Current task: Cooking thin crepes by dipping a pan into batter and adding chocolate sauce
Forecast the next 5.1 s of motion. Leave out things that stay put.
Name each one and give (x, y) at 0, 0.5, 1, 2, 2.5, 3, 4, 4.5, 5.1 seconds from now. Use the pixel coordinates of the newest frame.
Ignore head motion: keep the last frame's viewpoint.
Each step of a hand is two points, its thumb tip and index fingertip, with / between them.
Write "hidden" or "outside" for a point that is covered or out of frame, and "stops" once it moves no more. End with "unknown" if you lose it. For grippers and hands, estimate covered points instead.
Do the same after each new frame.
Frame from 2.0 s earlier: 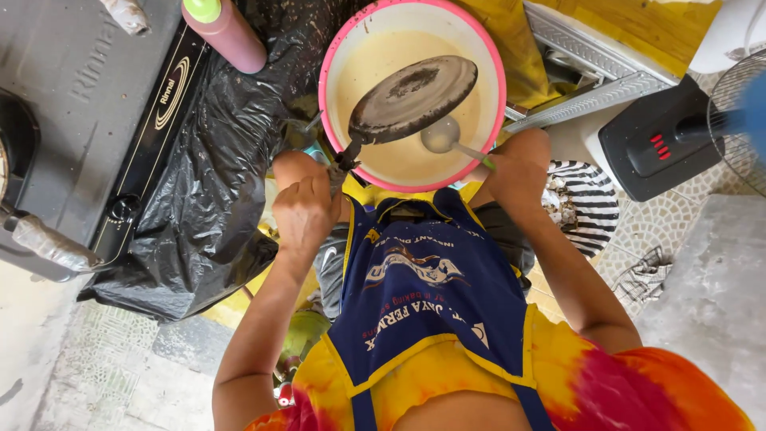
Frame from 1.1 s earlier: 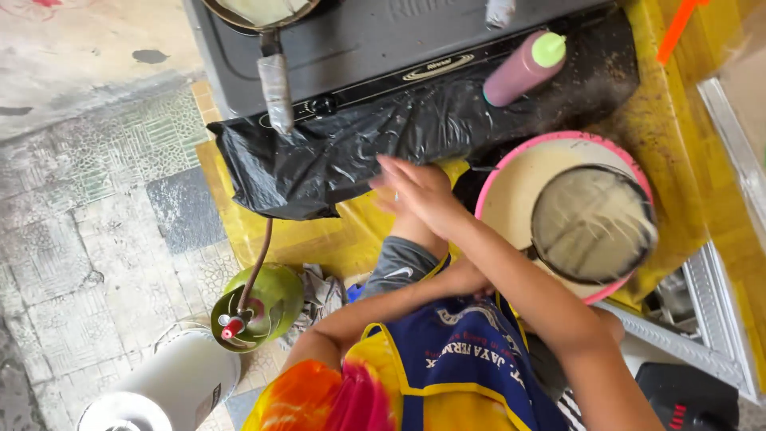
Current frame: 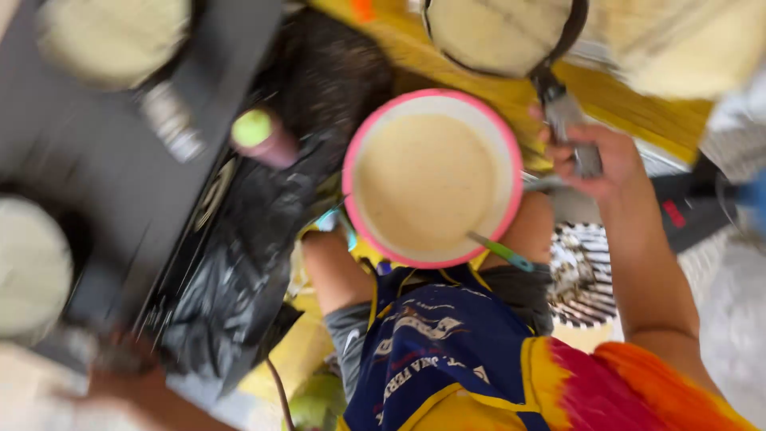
black crepe pan with wrapped handle: (24, 269) hidden hidden (100, 346) stops
black crepe pan with wrapped handle: (503, 26) hidden hidden (225, 228) (447, 199) (436, 183) (366, 113) (587, 220) (612, 266)
chocolate sauce squeeze bottle with green cap: (266, 139) (266, 139) (266, 139) (284, 124) (493, 193) (529, 238) (264, 128) stops
green plastic spatula: hidden outside outside outside hidden hidden hidden (664, 237) (625, 269)

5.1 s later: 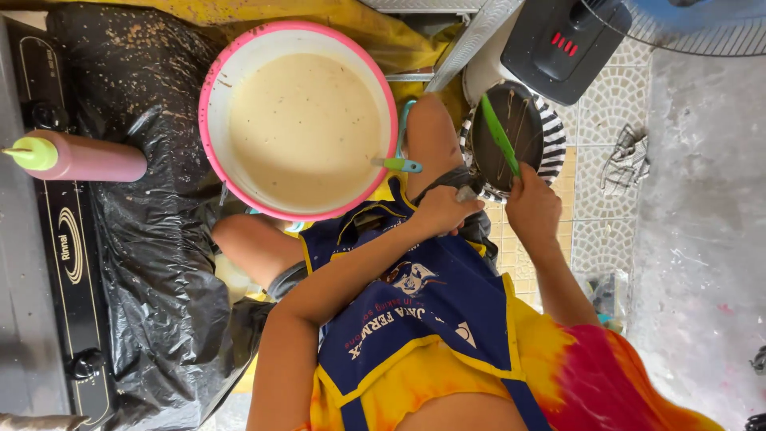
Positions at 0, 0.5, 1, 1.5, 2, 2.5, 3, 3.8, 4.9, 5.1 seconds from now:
black crepe pan with wrapped handle: (506, 135) (418, 114) (176, 174) (233, 170) (240, 139) (199, 127) (205, 106) (293, 114) (269, 124) (250, 127)
ladle with green handle: (390, 164) (390, 164) (390, 164) (364, 128) (363, 111) (294, 87) (293, 106) (354, 70) (324, 99) (356, 91)
green plastic spatula: (499, 135) (531, 80) hidden hidden hidden hidden hidden hidden hidden hidden
left hand: (482, 202)/(455, 198) (383, 202)/(381, 217) (257, 265)/(258, 286) (270, 256)/(271, 279) (250, 229)/(240, 247) (226, 211)/(245, 223) (271, 197)/(284, 203) (305, 221)/(308, 230) (287, 221)/(288, 231) (279, 223)/(275, 234)
right hand: (522, 177)/(521, 167) (553, 120)/(550, 106) unknown

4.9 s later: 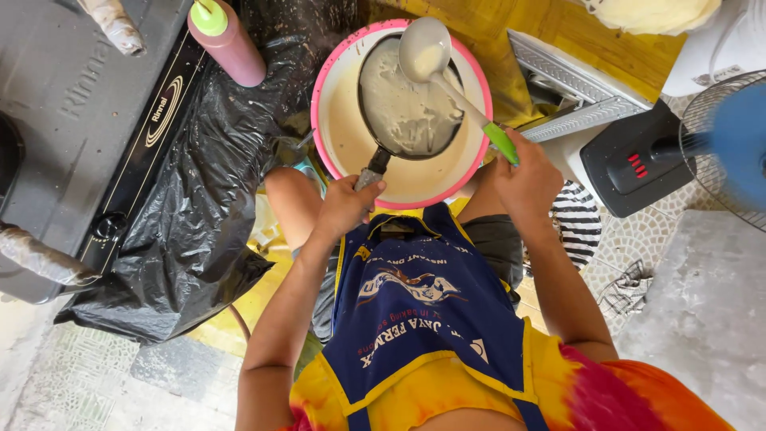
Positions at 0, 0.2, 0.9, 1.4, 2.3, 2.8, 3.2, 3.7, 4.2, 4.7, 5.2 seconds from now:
black crepe pan with wrapped handle: (410, 96) (392, 90) (412, 117) (416, 106) outside outside stops
black crepe pan with wrapped handle: (114, 24) (114, 24) (114, 24) (114, 24) outside outside outside outside (78, 172) (329, 136) (411, 122)
ladle with green handle: (462, 101) (490, 109) (449, 185) (456, 186) (468, 188) stops
chocolate sauce squeeze bottle with green cap: (227, 43) (227, 43) (227, 43) (227, 43) (227, 43) (227, 43) (227, 43) (227, 43) (227, 43) (409, 124) (494, 127)
left hand: (383, 183)/(374, 194) (374, 182)/(360, 190) (351, 188)/(342, 184) (388, 194)/(385, 207) outside/(135, 15) (240, 141)/(283, 181) (300, 160)/(327, 193) (409, 81)/(376, 45) (226, 265)/(222, 269) (336, 226)/(330, 245) (391, 209)/(381, 223)
right hand: (506, 156)/(513, 132) (524, 160)/(532, 139) (470, 199)/(463, 184) (143, 63)/(178, 39) outside outside outside outside (248, 94)/(270, 18) (378, 142)/(394, 94) (462, 152)/(485, 112)

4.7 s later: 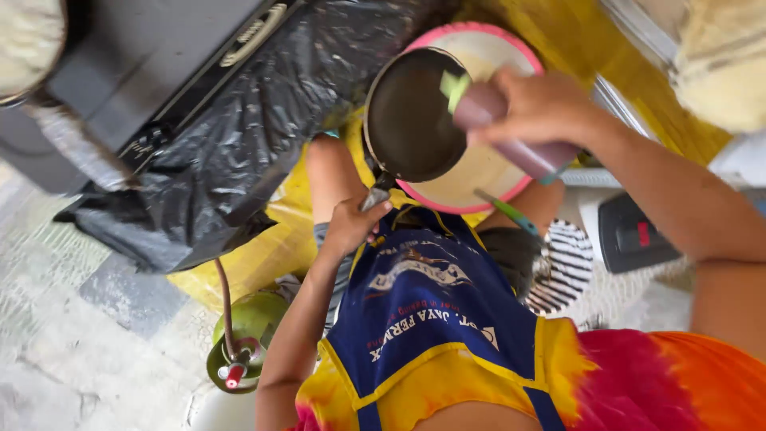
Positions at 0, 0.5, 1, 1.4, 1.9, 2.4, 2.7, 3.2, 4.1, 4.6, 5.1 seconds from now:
black crepe pan with wrapped handle: (416, 115) (494, 128) outside (293, 2) (479, 65) (470, 99) (441, 106) (465, 106) (451, 81) (499, 106) (506, 131)
ladle with green handle: (503, 208) (503, 208) (503, 208) (503, 208) (503, 208) (503, 208) (512, 182) (561, 174) (559, 98) (544, 132) (583, 136)
chocolate sauce squeeze bottle with green cap: (509, 129) (582, 158) outside outside (358, 4) stops
left hand: (390, 205)/(376, 222) (444, 204)/(427, 216) (327, 158)/(319, 164) (338, 173)/(334, 176) (433, 196)/(419, 213) (431, 195)/(414, 210) (401, 191)/(383, 202) (406, 166)/(377, 168) (417, 172)/(423, 187) (451, 149)/(445, 175) (451, 196)/(435, 203)
right hand: (472, 137)/(497, 96) (542, 172)/(570, 141) (437, 11)/outside outside (648, 218)/(643, 225) (555, 202)/(576, 196) (533, 196)/(530, 199) (620, 208)/(617, 183) (605, 166)/(613, 131) (583, 192)/(592, 165) (600, 202)/(617, 182)

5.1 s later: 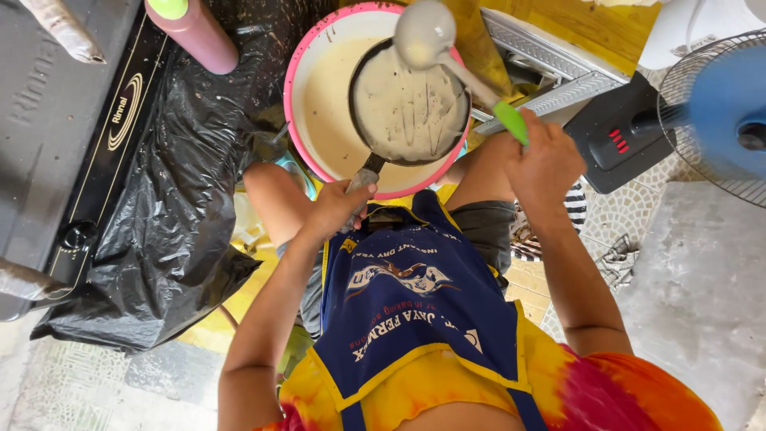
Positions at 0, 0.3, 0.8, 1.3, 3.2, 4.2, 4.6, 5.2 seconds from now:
black crepe pan with wrapped handle: (26, 280) (26, 280) (26, 280) (26, 280) outside outside (32, 150) (289, 131)
black crepe pan with wrapped handle: (409, 103) (416, 95) (383, 94) (370, 120) outside stops
ladle with green handle: (469, 81) (447, 81) (465, 137) (437, 172) (454, 179) stops
chocolate sauce squeeze bottle with green cap: (194, 31) (194, 31) (194, 31) (194, 31) (194, 31) (194, 31) (194, 31) (381, 132)
left hand: (377, 187)/(369, 198) (380, 186)/(378, 199) (323, 184)/(306, 186) (321, 190)/(314, 191) (112, 308)/(91, 290) (360, 145)/(348, 125) (262, 244)/(248, 238) (312, 227)/(310, 248)
right hand: (517, 139)/(522, 113) (504, 136)/(509, 110) (498, 163)/(503, 154) (451, 187)/(449, 172) (598, 12)/outside outside (233, 197)/(232, 173) (345, 155)/(357, 95)

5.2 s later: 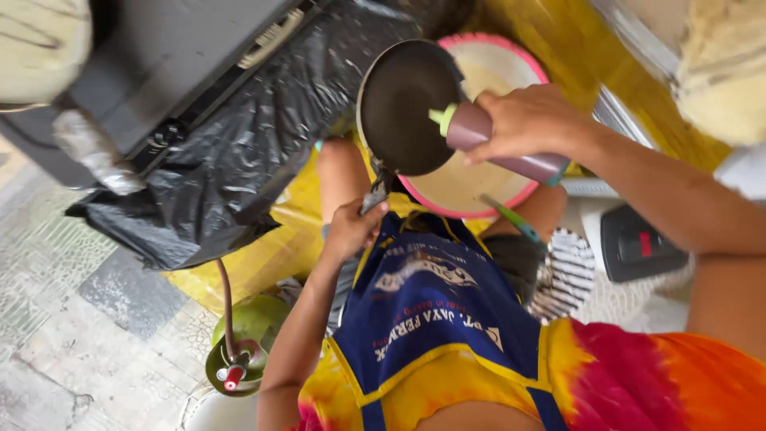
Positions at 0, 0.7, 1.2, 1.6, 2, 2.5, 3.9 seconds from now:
black crepe pan with wrapped handle: (412, 108) (470, 102) outside (448, 50) (579, 136) (603, 143) (476, 91)
ladle with green handle: (505, 212) (505, 212) (505, 212) (505, 212) (505, 212) (505, 212) (545, 133)
chocolate sauce squeeze bottle with green cap: (503, 144) (567, 183) outside outside stops
left hand: (386, 203)/(374, 221) (425, 195)/(418, 208) (314, 172)/(310, 186) (414, 191)/(404, 208) (498, 233)/(482, 245) (516, 233)/(496, 249) (426, 148)/(415, 167)
right hand: (465, 151)/(491, 104) (530, 182)/(550, 148) (364, 7)/outside (590, 19)/(594, 20) (666, 190)/(674, 178) (584, 283)/(612, 291) (599, 189)/(605, 159)

